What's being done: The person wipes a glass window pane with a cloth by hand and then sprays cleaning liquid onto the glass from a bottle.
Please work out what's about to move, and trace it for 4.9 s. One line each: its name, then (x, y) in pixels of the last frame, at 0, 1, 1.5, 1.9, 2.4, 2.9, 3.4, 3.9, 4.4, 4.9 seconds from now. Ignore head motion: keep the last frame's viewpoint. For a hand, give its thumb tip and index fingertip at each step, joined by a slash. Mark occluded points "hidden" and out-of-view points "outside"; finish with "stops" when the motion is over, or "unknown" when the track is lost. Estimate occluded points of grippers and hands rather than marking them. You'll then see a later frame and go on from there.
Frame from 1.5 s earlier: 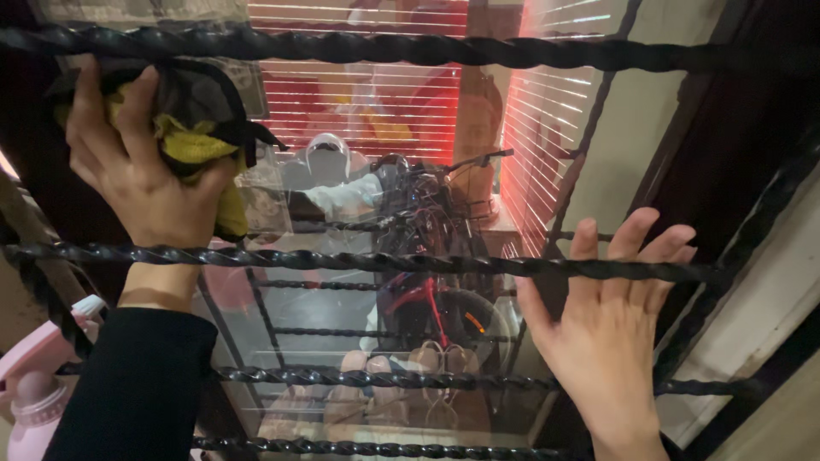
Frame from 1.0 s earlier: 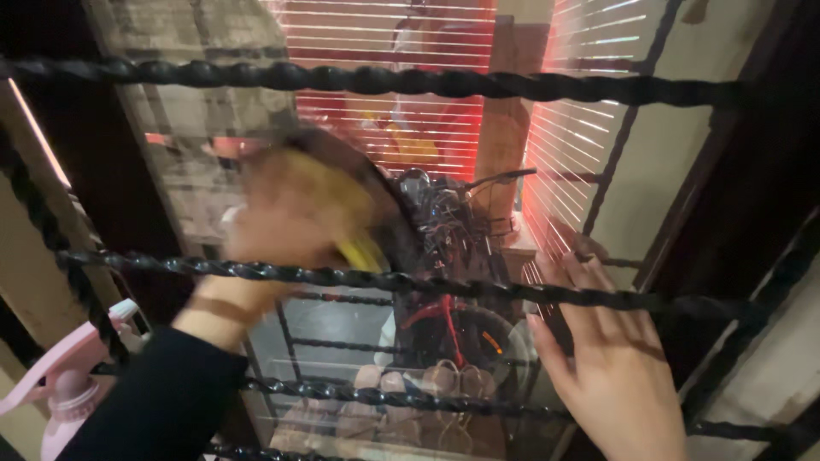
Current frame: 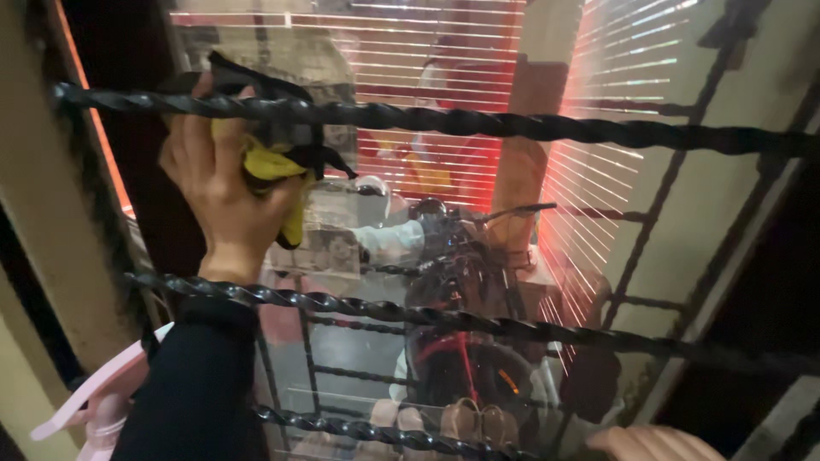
yellow and grey cleaning cloth: (263, 141) (268, 150) (270, 150) (265, 146) (263, 151) (262, 152) (259, 157) (259, 146) (506, 365) (301, 137)
left hand: (297, 171)/(247, 105) (290, 178)/(252, 117) (291, 179)/(252, 118) (293, 173)/(247, 114) (296, 179)/(244, 116) (304, 178)/(244, 119) (301, 183)/(242, 122) (310, 174)/(246, 99) (453, 371)/(516, 395) (350, 196)/(318, 80)
right hand: (587, 444)/(602, 431) outside outside (577, 455)/(612, 352) (523, 352)/(558, 271) (548, 336)/(600, 272) (564, 327)/(645, 266) (568, 396)/(615, 321) (563, 401)/(651, 329) (561, 406)/(611, 332)

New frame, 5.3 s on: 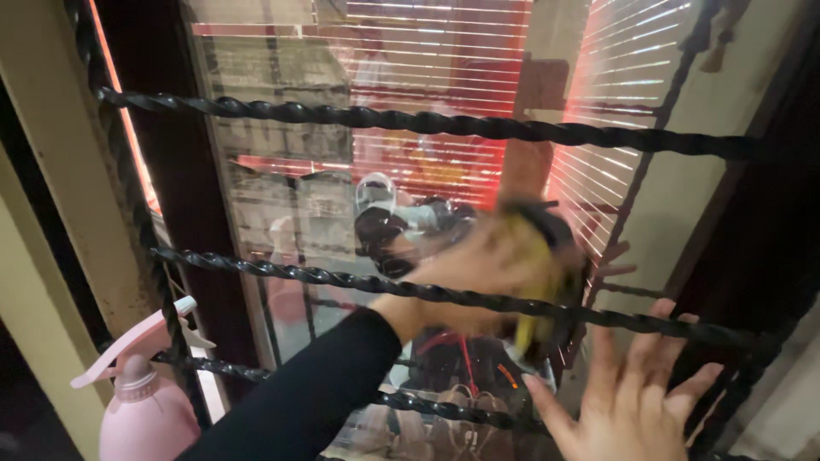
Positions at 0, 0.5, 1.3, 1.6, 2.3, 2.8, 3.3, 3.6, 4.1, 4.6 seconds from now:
yellow and grey cleaning cloth: (536, 275) (351, 148) (442, 235) (281, 102) (469, 227) (266, 119) (272, 123) stops
left hand: (508, 307)/(550, 294) (375, 211)/(376, 154) (422, 280)/(452, 257) (337, 127)/(264, 72) (447, 275)/(484, 241) (300, 146)/(255, 88) (296, 155)/(258, 92) (298, 156)/(260, 96) (297, 157)/(258, 101) (295, 159)/(255, 103)
right hand: (534, 381)/(606, 303) (537, 382)/(599, 302) (540, 386)/(595, 307) (539, 383)/(596, 308) (541, 393)/(592, 316) (555, 392)/(596, 321) (564, 392)/(603, 327) (565, 391)/(605, 327) (564, 396)/(602, 327) (557, 389)/(597, 318)

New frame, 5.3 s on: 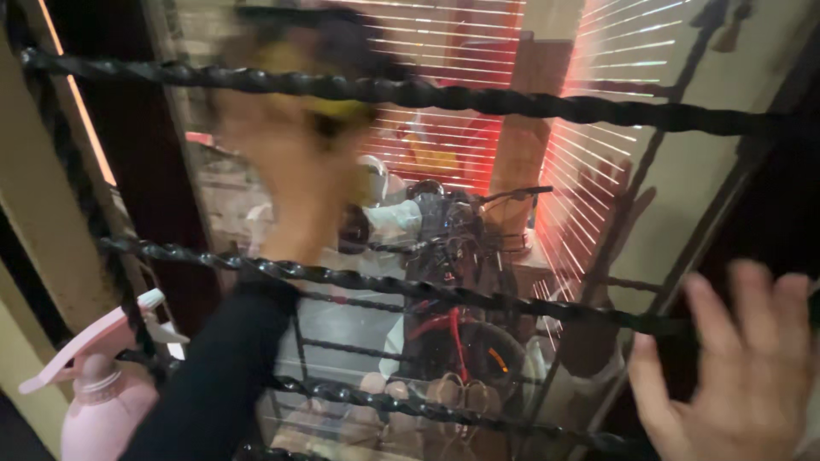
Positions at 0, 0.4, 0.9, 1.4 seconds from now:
yellow and grey cleaning cloth: (314, 83) (607, 299) (234, 49) (390, 89)
left hand: (358, 125)/(302, 85) (572, 329)/(604, 311) (271, 74)/(181, 29) (443, 148)/(411, 55)
right hand: (660, 362)/(700, 329) (655, 345)/(682, 311) (653, 352)/(686, 311) (658, 349)/(701, 310)

